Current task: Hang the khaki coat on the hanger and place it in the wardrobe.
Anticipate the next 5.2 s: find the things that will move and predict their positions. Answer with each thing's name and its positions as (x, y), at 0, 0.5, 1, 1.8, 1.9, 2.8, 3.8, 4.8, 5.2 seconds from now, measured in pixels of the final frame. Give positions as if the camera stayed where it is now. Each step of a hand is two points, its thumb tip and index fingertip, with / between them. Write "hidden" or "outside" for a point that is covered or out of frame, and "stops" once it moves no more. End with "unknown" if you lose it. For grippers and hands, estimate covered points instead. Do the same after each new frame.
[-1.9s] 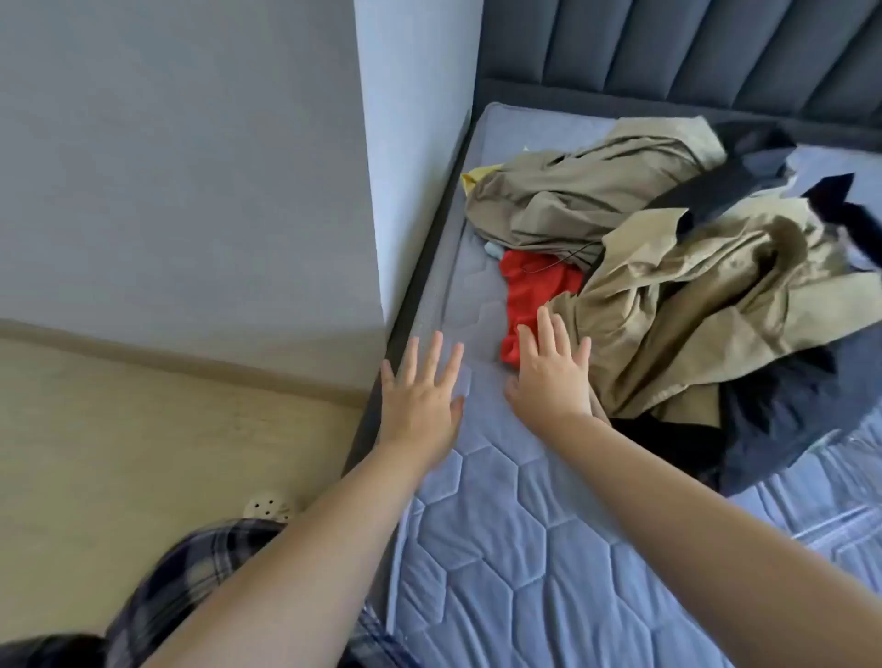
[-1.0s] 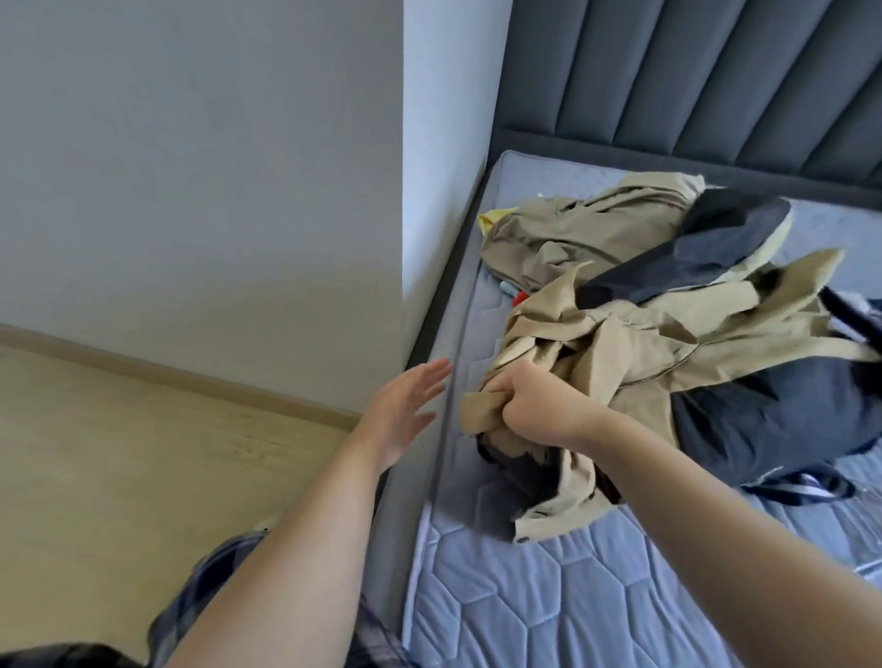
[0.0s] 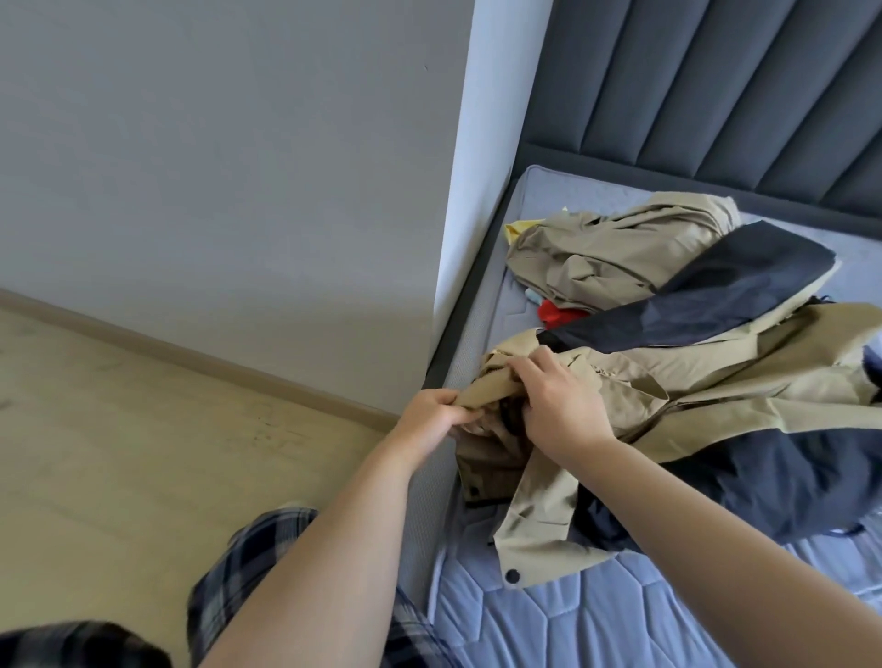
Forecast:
khaki and black coat: (668, 406) (689, 437) (428, 324) outside outside outside outside outside outside
left hand: (481, 413)/(487, 411) (481, 402)/(488, 412) (291, 80)/(304, 95) unknown
right hand: (532, 399)/(511, 364) (530, 439)/(524, 421) (401, 153)/(383, 133) outside outside outside outside outside (209, 68)/(223, 68)

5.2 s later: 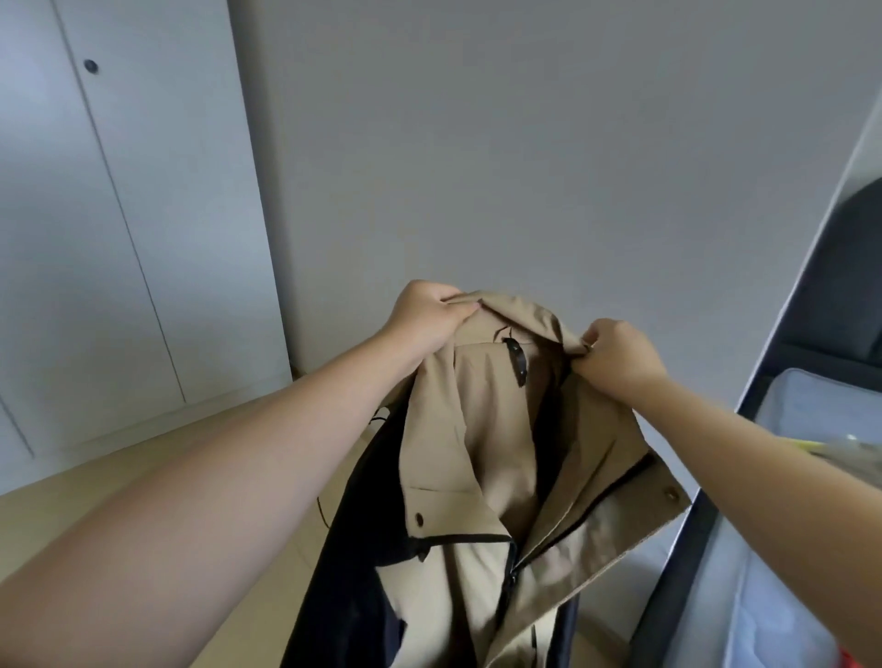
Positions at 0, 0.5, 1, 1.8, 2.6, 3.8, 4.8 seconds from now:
khaki and black coat: (469, 510) (476, 537) (493, 509) (495, 518) (539, 529) (503, 543) (491, 455)
left hand: (476, 299)/(479, 313) (433, 344)/(416, 356) (441, 404)/(450, 351) (434, 388)/(451, 353) (495, 419)/(520, 417) (535, 340)/(539, 356) (432, 246)/(443, 236)
right hand: (579, 361)/(586, 358) (548, 337)/(519, 364) (549, 313)/(511, 337) (568, 340)/(553, 361) (576, 323)/(557, 351) (571, 413)/(556, 372) (608, 269)/(603, 240)

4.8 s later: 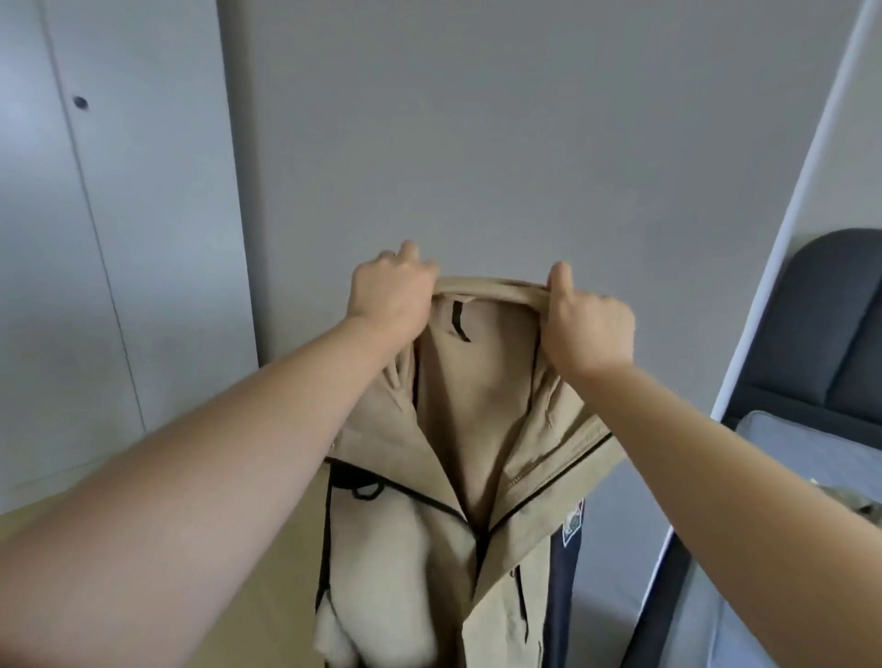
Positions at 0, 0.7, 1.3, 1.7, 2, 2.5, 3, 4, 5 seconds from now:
khaki and black coat: (455, 503) (422, 507) (421, 536) (436, 513) (461, 535) (596, 484) outside outside outside
left hand: (402, 292)/(413, 282) (379, 329)/(388, 353) (385, 369)/(374, 360) (386, 334)/(369, 340) (363, 366)/(366, 369) (497, 164)/(526, 146) outside (834, 648)/(798, 574) outside
right hand: (568, 319)/(563, 292) (504, 348)/(496, 354) (515, 393)/(534, 397) (531, 343)/(532, 368) (554, 358)/(537, 363) (848, 183)/(808, 142) unknown

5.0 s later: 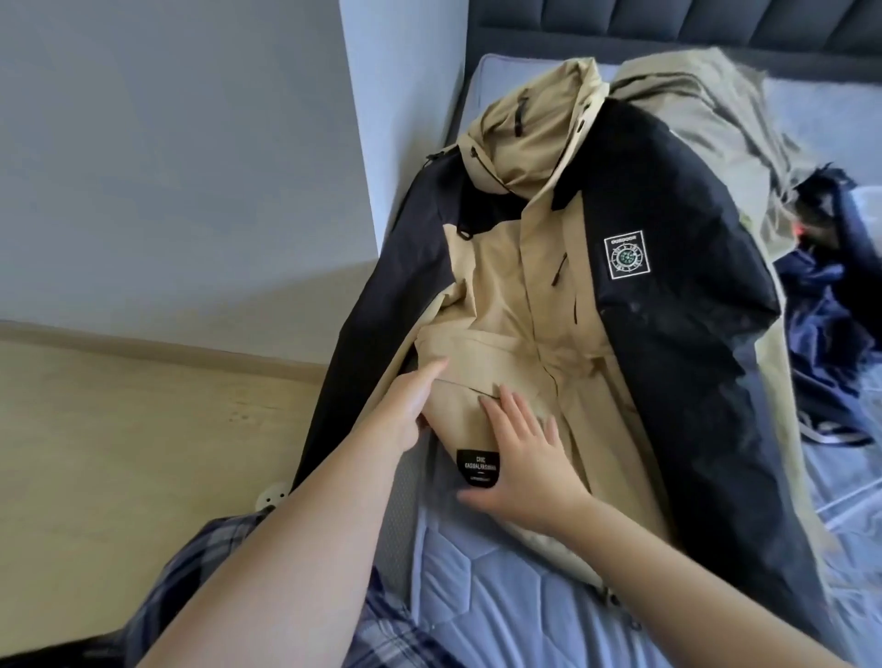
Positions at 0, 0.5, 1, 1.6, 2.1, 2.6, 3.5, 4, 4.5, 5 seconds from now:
khaki and black coat: (558, 344) (559, 340) (545, 365) (551, 364) (547, 372) (542, 380) stops
white wire hanger: hidden hidden hidden hidden hidden hidden hidden outside outside (655, 149)
left hand: (451, 358)/(451, 369) (521, 466)/(512, 420) (425, 405)/(412, 426) (425, 393)/(426, 426) (413, 441)/(393, 421) (505, 434)/(502, 386) (596, 479)/(607, 425) (692, 516)/(685, 476) (662, 518)/(656, 481) (523, 502)/(529, 453)
right hand: (457, 484)/(481, 394) (550, 412)/(536, 408) (517, 412)/(512, 406) (517, 418)/(526, 409) (499, 457)/(483, 443) (621, 438)/(617, 407) (687, 461)/(668, 463) (802, 510)/(833, 512) (810, 470)/(825, 452) (632, 303)/(620, 310)

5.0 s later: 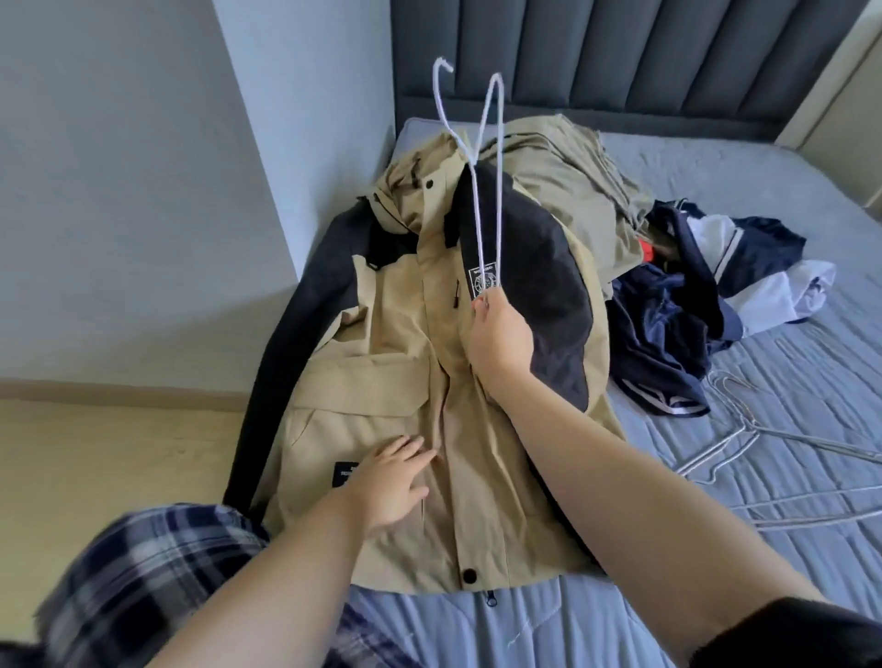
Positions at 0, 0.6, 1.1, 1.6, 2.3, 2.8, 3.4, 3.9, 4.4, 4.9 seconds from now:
khaki and black coat: (434, 372) (434, 372) (434, 372) (434, 372) (434, 372) (434, 372) (443, 353) (428, 352) (411, 356) (401, 362)
white wire hanger: (484, 186) (413, 307) (413, 354) (400, 348) (410, 337) (484, 291) (519, 354) (467, 307) (435, 285) (426, 348)
left hand: (426, 482)/(434, 442) (348, 401)/(339, 381) (336, 405)/(329, 395) (309, 366)/(317, 368) (274, 380)/(275, 370) (367, 350)/(377, 353) (386, 308)/(349, 282) (353, 357)/(345, 361) (338, 392)/(340, 392) (334, 292)/(328, 232)
right hand: (488, 301)/(481, 308) (515, 339)/(506, 338) (428, 414)/(459, 343) (441, 402)/(441, 329) (431, 385)/(451, 305) (498, 251)/(498, 246) (522, 309)/(515, 279) (476, 251)/(465, 223) (433, 220)/(431, 220) (413, 288)/(398, 288)

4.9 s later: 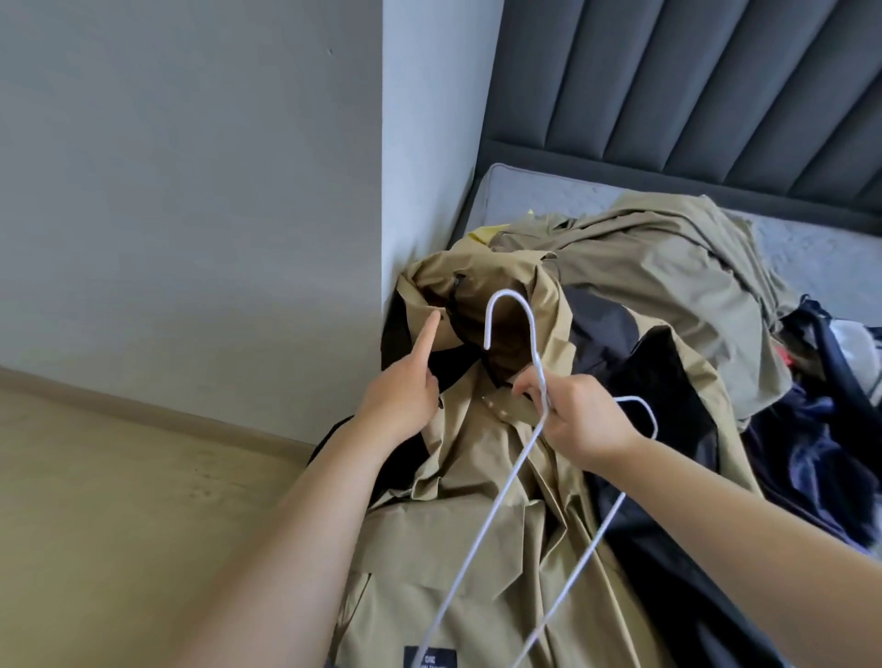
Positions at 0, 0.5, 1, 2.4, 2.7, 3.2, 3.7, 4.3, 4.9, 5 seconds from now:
khaki and black coat: (517, 496) (525, 499) (525, 541) (486, 587) (486, 600) (504, 582) (514, 584) (517, 594) (508, 609) (504, 617)
white wire hanger: (544, 475) (599, 427) (588, 407) (451, 381) (415, 383) (414, 385) (423, 385) (403, 394) (388, 386) (388, 389)
left hand: (430, 374)/(439, 306) (413, 387)/(409, 418) (364, 456)/(383, 442) (402, 441)/(389, 411) (360, 428)/(370, 430) (332, 433)/(344, 447) (326, 439)/(338, 445) (357, 446)/(361, 431) (364, 452)/(374, 456) (363, 460)/(373, 455)
right hand: (536, 394)/(514, 387) (601, 350)/(611, 361) (619, 350)/(640, 362) (413, 395)/(462, 404) (390, 372)/(400, 383) (599, 369)/(594, 374) (656, 310)/(632, 319) (509, 313)/(502, 328) (414, 483)/(401, 504) (398, 471)/(417, 504)

